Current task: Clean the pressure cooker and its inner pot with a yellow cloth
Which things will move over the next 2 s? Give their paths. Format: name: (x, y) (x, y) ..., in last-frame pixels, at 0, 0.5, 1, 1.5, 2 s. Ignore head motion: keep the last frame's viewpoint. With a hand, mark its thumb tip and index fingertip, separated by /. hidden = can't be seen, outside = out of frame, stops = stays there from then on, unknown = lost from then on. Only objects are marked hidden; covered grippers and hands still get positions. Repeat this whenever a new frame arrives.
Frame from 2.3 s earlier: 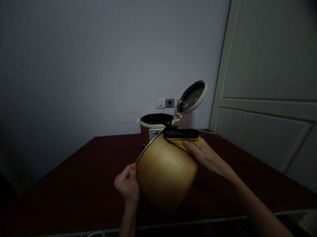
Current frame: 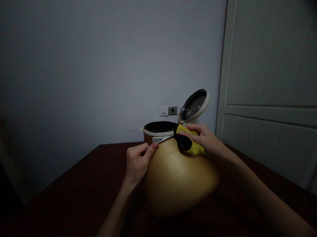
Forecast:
gold inner pot: (179, 176) (166, 185) (160, 174) (161, 178) (168, 167)
yellow cloth with black trim: (189, 141) (167, 158) (172, 152) (161, 159) (158, 165)
left hand: (155, 144)/(148, 161) (144, 157)/(141, 172) (134, 165)/(135, 176) (139, 166)/(138, 182) (141, 168)/(142, 182)
right hand: (180, 132)/(179, 137) (159, 187)/(157, 151) (169, 154)/(164, 138) (159, 165)/(154, 147) (155, 187)/(149, 160)

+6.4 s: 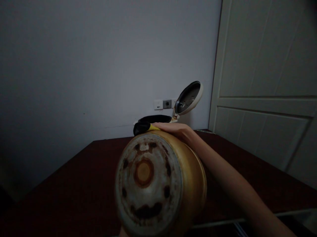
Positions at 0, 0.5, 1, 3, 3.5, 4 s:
yellow cloth with black trim: (146, 128) (163, 157) (184, 196) (195, 144) (178, 163) (151, 190)

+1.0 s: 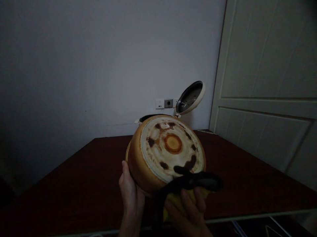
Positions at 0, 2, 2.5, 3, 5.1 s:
yellow cloth with black trim: (184, 191) (197, 142) (179, 159) (153, 184) (185, 125)
right hand: (171, 215)/(159, 208) (197, 152)/(185, 151) unknown

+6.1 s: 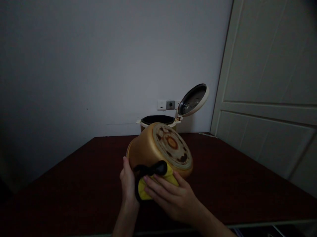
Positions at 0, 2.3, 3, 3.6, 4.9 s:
gold inner pot: (158, 153) (156, 148) (171, 169) (162, 164) (164, 163)
yellow cloth with black trim: (155, 179) (149, 174) (162, 125) (155, 143) (170, 131)
left hand: (129, 156)/(138, 159) (126, 155)/(135, 157) (135, 155)/(143, 158) (133, 159)/(139, 156) (134, 154)/(137, 170)
right hand: (158, 195)/(145, 189) (155, 187)/(143, 182) (165, 123)/(162, 131) (161, 154)/(151, 141) (174, 131)/(161, 129)

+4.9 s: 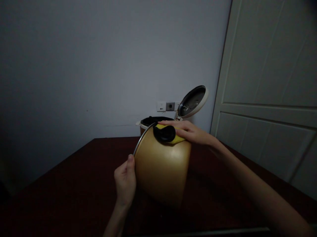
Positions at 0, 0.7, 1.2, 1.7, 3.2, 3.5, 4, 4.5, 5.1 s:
gold inner pot: (162, 166) (167, 160) (157, 153) hidden (168, 168) stops
yellow cloth with black trim: (168, 133) (192, 130) (184, 164) (156, 173) (201, 160) stops
left hand: (133, 156)/(136, 172) (133, 160)/(137, 156) (136, 161)/(138, 153) unknown
right hand: (172, 133)/(160, 131) (195, 139)/(184, 140) (180, 174)/(177, 159) (158, 188)/(148, 181) (193, 160)/(180, 143) (194, 174)/(180, 150) (190, 182)/(179, 160) (188, 186)/(180, 162) (198, 174)/(192, 167)

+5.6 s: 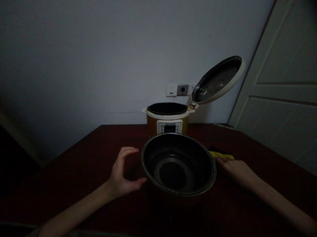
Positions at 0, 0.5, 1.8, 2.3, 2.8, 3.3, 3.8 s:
yellow cloth with black trim: (220, 155) (186, 131) (188, 210) (156, 190) (164, 196) (208, 208) (171, 196)
left hand: (146, 177)/(137, 153) (158, 196)/(148, 147) (158, 191)/(155, 153) unknown
right hand: (221, 164)/(215, 162) (187, 133)/(190, 128) (184, 190)/(186, 197) (148, 186)/(152, 172) (158, 186)/(158, 179) (199, 211)/(187, 185) (162, 195)/(172, 193)

